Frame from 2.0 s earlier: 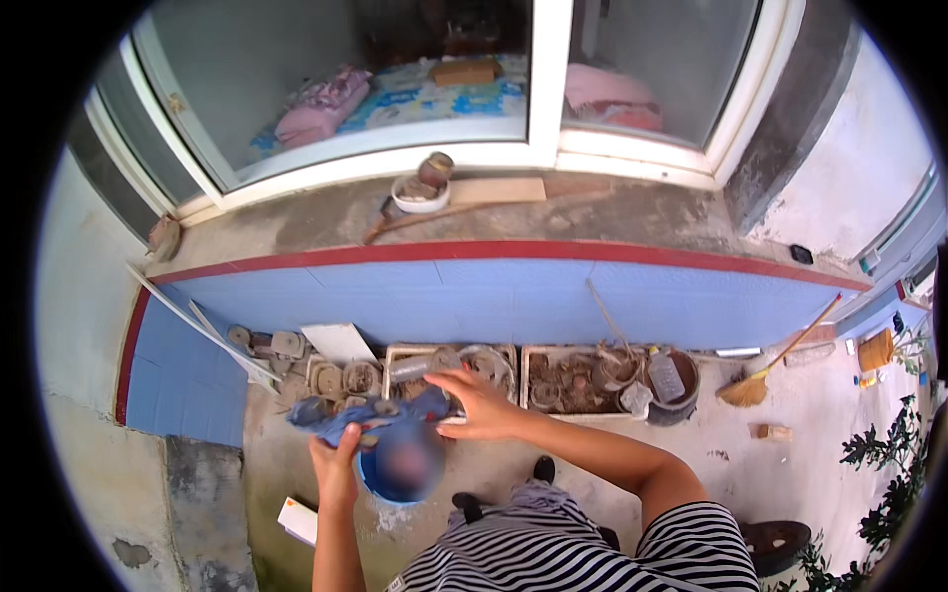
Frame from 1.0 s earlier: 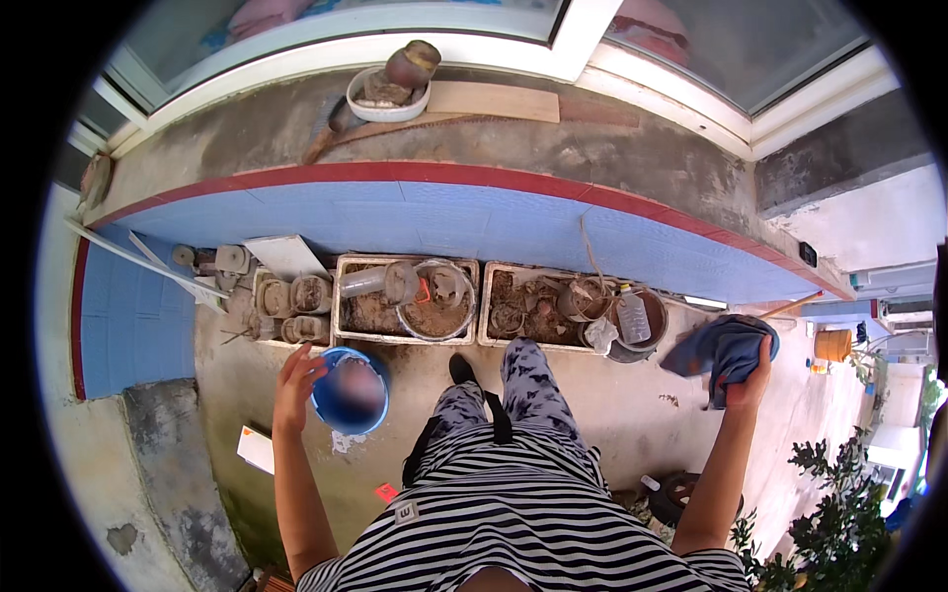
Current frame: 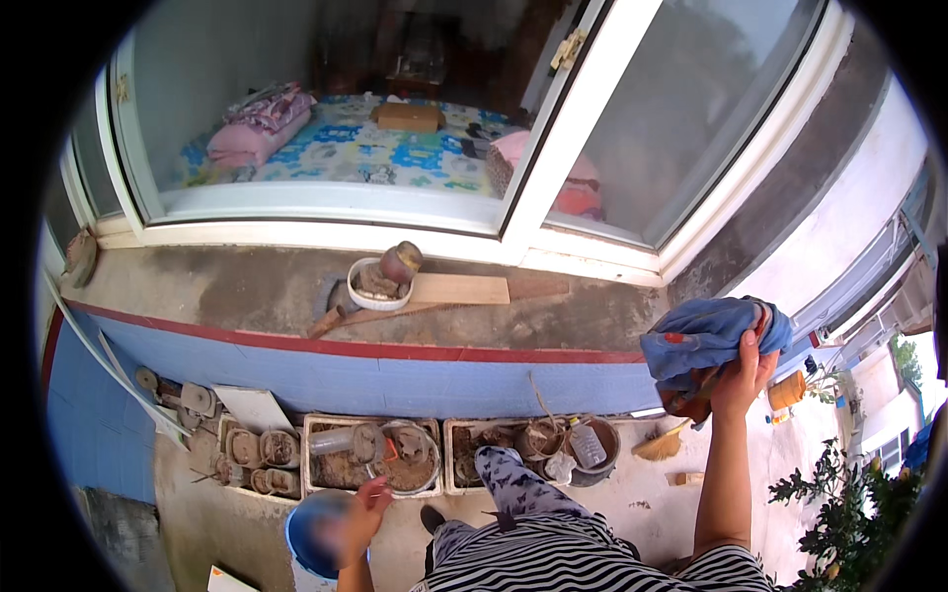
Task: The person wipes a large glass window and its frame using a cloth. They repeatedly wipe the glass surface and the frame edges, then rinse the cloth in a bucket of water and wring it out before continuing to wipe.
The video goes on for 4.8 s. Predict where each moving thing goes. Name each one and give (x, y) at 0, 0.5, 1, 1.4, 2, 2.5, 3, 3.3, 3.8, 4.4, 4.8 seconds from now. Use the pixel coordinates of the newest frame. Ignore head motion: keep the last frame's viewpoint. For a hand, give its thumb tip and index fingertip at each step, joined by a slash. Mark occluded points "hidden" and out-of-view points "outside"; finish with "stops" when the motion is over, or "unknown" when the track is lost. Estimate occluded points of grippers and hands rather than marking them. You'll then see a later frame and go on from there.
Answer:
blue patterned cloth: (711, 343) (653, 80) (542, 167) (580, 168) outside (451, 177) outside (396, 87) (295, 111) (434, 213) hidden
left hand: (388, 496)/(384, 482) (504, 411)/(508, 387) (470, 418)/(472, 401) (496, 334)/(468, 286) outside (494, 195)/(478, 158) outside (425, 109)/(396, 74) (312, 91)/(278, 101) (468, 217)/(420, 204) unknown
right hand: (749, 335)/(757, 312) (644, 61)/(654, 47) (516, 184)/(505, 161) (564, 212)/(555, 199) (569, 156)/(572, 145) (547, 167)/(559, 152) (550, 161)/(562, 151) (547, 166)/(561, 155) (548, 169)/(557, 157) (533, 182)/(546, 169) (523, 195)/(531, 171)

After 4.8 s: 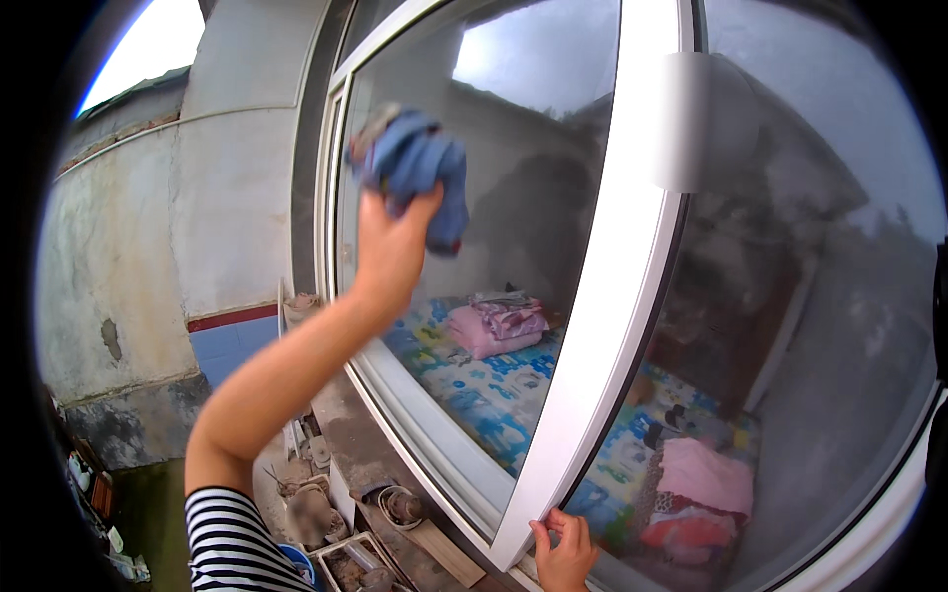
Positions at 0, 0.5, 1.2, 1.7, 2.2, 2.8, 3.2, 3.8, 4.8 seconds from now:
blue patterned cloth: (413, 167) (525, 14) (458, 261) (484, 32) (390, 408) (395, 354) (400, 315) (459, 34) (368, 381)
left hand: (441, 184)/(416, 148) outside (450, 288)/(444, 223) (590, 13)/outside (374, 424)/(395, 395) outside (427, 343)/(416, 310) outside (382, 376)/(372, 375)
right hand: (532, 529)/(554, 514) (532, 525)/(549, 520) (549, 526)/(563, 520) (542, 532)/(558, 526) (538, 532)/(552, 524) (537, 539)/(554, 529) (541, 534)/(555, 524) (523, 540)/(548, 522) (543, 553)/(568, 533)

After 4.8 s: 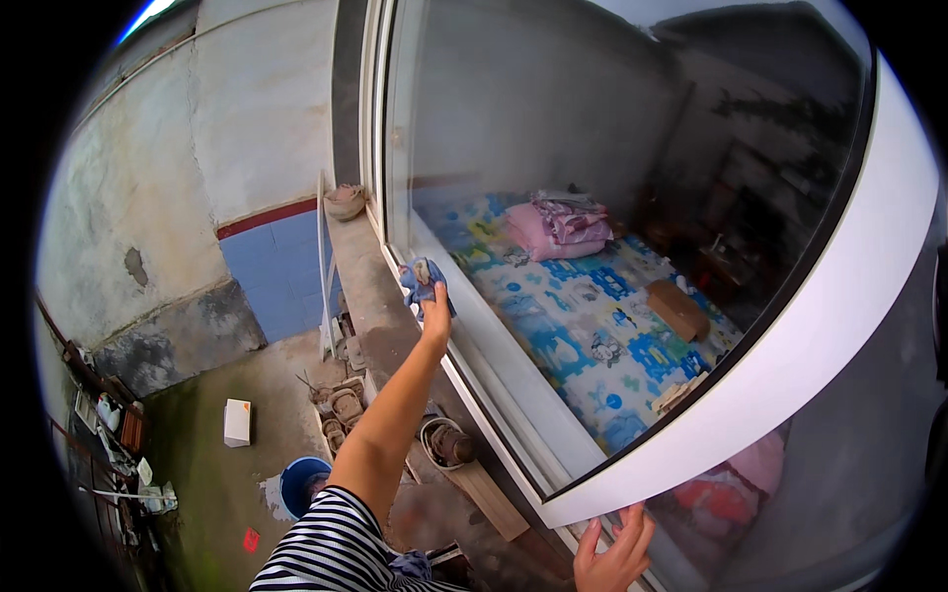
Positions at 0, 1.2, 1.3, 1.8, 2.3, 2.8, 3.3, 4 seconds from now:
blue patterned cloth: (425, 284) (430, 306) (450, 348) (530, 486) (494, 327) (494, 442) outside (515, 501)
left hand: (441, 280)/(430, 277) (442, 309)/(427, 293) (468, 355)/(447, 340) (519, 490)/(530, 462) (509, 367)/(486, 327) (495, 469)/(498, 402) unknown
right hand: (600, 521)/(633, 505) (585, 517)/(639, 488) (586, 517)/(641, 489) (604, 519)/(648, 481) (587, 518)/(640, 479) (578, 518)/(632, 478) (567, 517)/(621, 479) (603, 517)/(624, 489)

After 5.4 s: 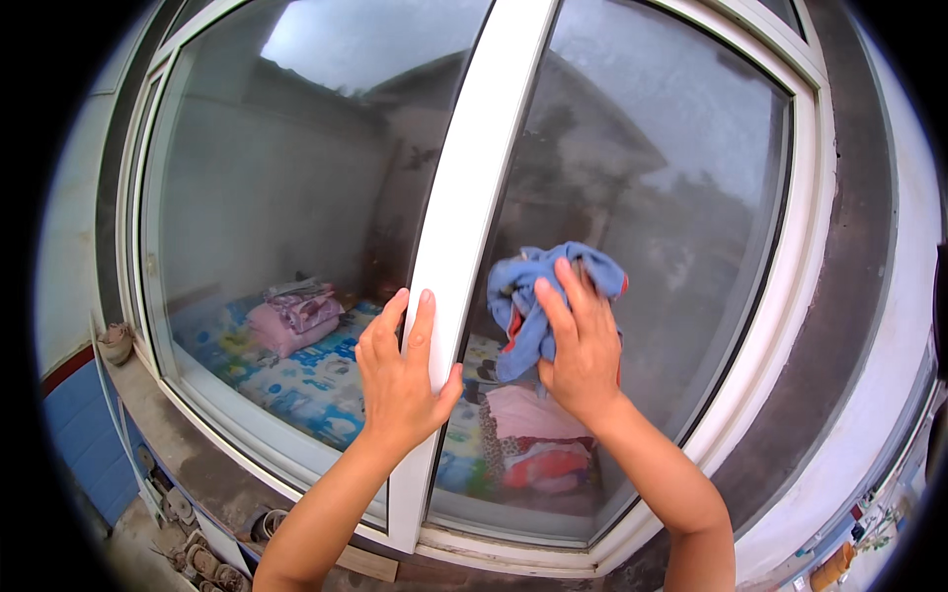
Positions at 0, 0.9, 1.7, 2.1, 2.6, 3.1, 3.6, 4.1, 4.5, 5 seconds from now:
blue patterned cloth: (545, 296) (638, 29) (669, 55) (823, 147) (815, 194) (821, 128) (804, 231) (657, 501) (808, 167) (711, 386)
left hand: (443, 369)/(427, 294) (444, 391)/(430, 320) (431, 395)/(414, 322) (411, 388)/(397, 314) (414, 380)/(406, 306) (411, 382)/(405, 308) (401, 373)/(398, 299) (428, 374)/(423, 302) (428, 376)/(423, 305) (408, 374)/(403, 299)
right hand: (540, 330)/(538, 285) outside outside (817, 107)/(834, 114) (800, 214)/(824, 223) (822, 89)/(836, 88) (777, 189)/(803, 197) (652, 502)/(678, 467) (792, 120)/(803, 111) (689, 389)/(722, 363)

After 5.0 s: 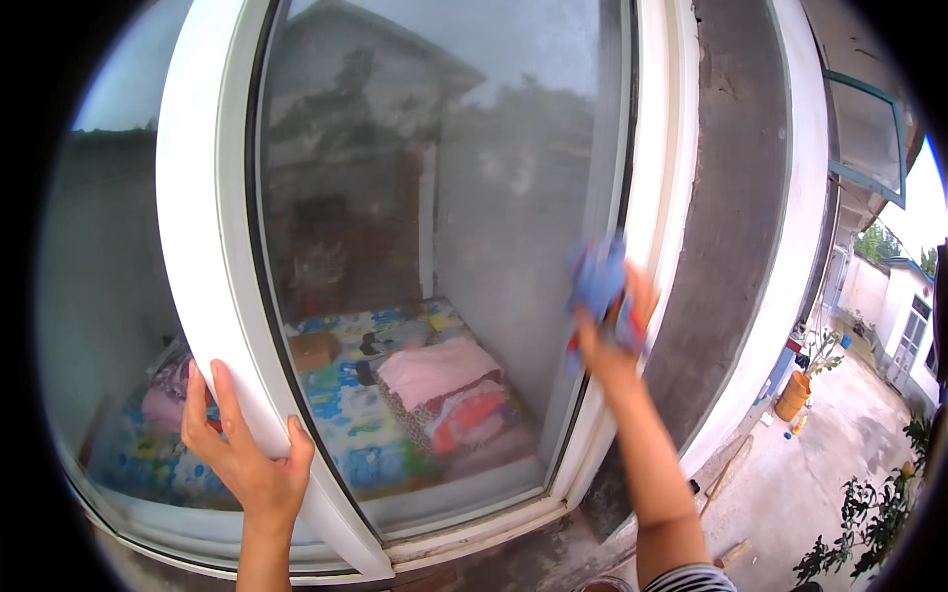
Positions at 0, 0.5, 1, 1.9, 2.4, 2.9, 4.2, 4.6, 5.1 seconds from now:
blue patterned cloth: (607, 296) (621, 201) (522, 12) outside (418, 234) (556, 21) outside outside (414, 21)
left hand: (275, 428)/(218, 364) (295, 426)/(236, 365) (302, 433)/(239, 372) (317, 427)/(257, 368) (313, 418)/(253, 359) (319, 421)/(257, 366) (322, 425)/(263, 368) stops
right hand: (583, 307)/(612, 268) (597, 176)/(639, 150) outside outside (404, 183)/(361, 140) outside outside outside outside

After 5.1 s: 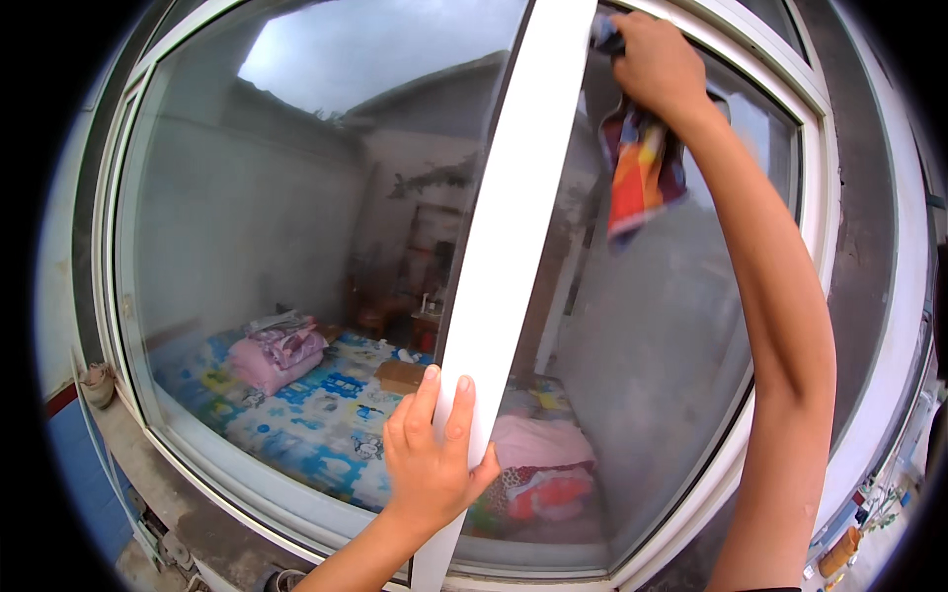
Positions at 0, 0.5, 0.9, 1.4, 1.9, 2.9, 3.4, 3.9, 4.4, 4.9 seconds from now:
blue patterned cloth: (640, 141) (602, 107) (685, 151) (625, 105) (595, 433) (561, 154) (765, 152) (642, 115) (612, 313) (522, 545)
left hand: (476, 448)/(466, 384) (471, 446)/(462, 382) (471, 446)/(462, 382) (473, 449)/(463, 384) (470, 434)/(462, 370) (454, 447)/(447, 380) (468, 450)/(459, 386) (478, 449)/(470, 386) (473, 443)/(468, 378) (480, 581)/(451, 534)
right hand: (640, 58)/(609, 22) (607, 17)/(612, 7) (685, 70)/(679, 48) (626, 17)/(618, 4) (577, 373)/(537, 363) (597, 69)/(603, 32) (760, 103)/(780, 115) (629, 14)/outside (572, 257)/(589, 211) (524, 532)/(524, 496)

